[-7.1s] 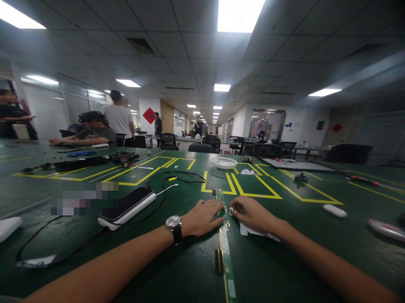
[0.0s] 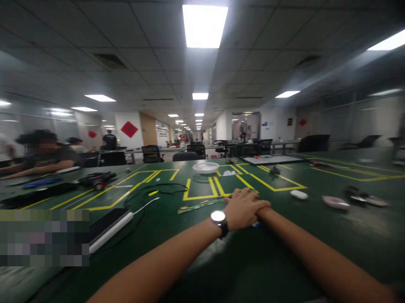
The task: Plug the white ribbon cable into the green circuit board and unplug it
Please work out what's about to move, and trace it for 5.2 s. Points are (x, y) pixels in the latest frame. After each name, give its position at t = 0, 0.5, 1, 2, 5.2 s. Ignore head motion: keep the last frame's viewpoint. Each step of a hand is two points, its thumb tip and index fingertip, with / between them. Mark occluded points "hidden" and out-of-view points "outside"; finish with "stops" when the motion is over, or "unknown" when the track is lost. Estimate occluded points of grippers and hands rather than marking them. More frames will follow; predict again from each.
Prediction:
long green circuit board: (212, 202) (208, 226) (205, 246) (200, 253) (183, 234)
white ribbon cable: (254, 223) (254, 223) (236, 209) (235, 226) (222, 223)
small pink and white box: (335, 202) (335, 202) (335, 202) (335, 202) (217, 219)
left hand: (251, 220)/(265, 213) (209, 212)/(217, 204) (207, 227)/(214, 220) (209, 232)/(211, 220) (201, 227)/(202, 201)
right hand: (237, 205)/(235, 197) (216, 216)/(215, 209) (239, 212)/(227, 203) (217, 213)/(219, 211) (205, 205)/(202, 204)

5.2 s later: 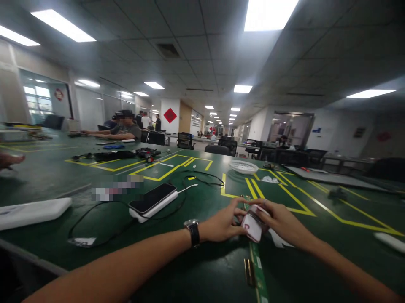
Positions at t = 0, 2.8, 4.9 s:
small pink and white box: (252, 226) (239, 207) hidden
left hand: (249, 233)/(250, 204) (236, 208)/(241, 211) unknown
right hand: (255, 210)/(247, 206) (242, 203)/(236, 194) unknown

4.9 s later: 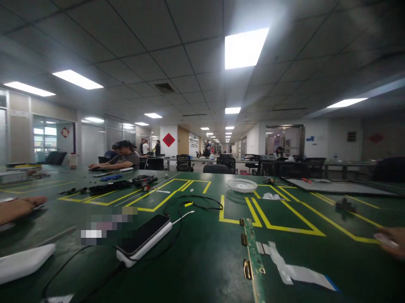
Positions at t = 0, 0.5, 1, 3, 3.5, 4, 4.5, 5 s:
long green circuit board: (253, 255) (253, 255) (253, 255) hidden (225, 269) (231, 264) (229, 266) (229, 284)
white ribbon cable: (294, 272) (294, 272) (294, 272) (294, 272) (294, 272) (294, 272) (251, 281) (260, 288)

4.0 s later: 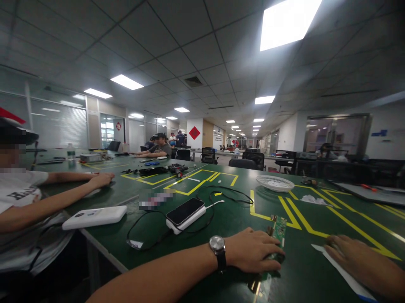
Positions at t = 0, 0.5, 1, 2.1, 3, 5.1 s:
long green circuit board: (271, 257) (266, 258) (273, 273) (289, 281) (289, 284) (284, 235)
white ribbon cable: (342, 271) (310, 275) (328, 283) (326, 285) (325, 287) (326, 262)
left hand: (284, 272)/(288, 256) (278, 264)/(275, 248) (271, 257)/(277, 246) (280, 268)/(284, 253) (279, 270)/(287, 256) (273, 243)/(275, 231)
right hand: (323, 246)/(322, 247) (300, 258)/(289, 250) (299, 254)/(292, 251) (290, 253)/(285, 253) (289, 253)/(296, 255) (317, 239)/(309, 240)

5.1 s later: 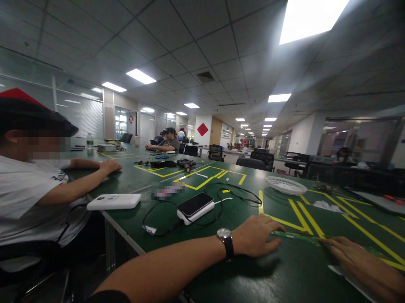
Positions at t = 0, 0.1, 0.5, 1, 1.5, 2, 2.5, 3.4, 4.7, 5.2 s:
long green circuit board: (297, 237) (294, 239) (290, 266) (294, 274) (298, 290) (299, 290) (297, 288) (292, 270) (311, 240) (276, 258)
white ribbon cable: (339, 271) (342, 274) (352, 285) outside outside (331, 285) (329, 283) (324, 277) outside outside
left hand: (284, 245)/(286, 233) (282, 242)/(285, 232) (290, 265)/(294, 245) (294, 272)/(290, 250) (293, 273)/(292, 254) (293, 272)/(294, 255) (294, 272)/(294, 256) (285, 247)/(287, 235) (282, 254)/(286, 240) (279, 242)/(282, 233)
right hand: (330, 247)/(321, 246) (319, 246)/(304, 239) (306, 254)/(292, 245) (327, 257)/(322, 255) (316, 256)/(309, 252) (301, 251)/(297, 248) (299, 249)/(295, 248) (304, 252)/(285, 246) (329, 252)/(322, 244) (310, 255)/(291, 240)

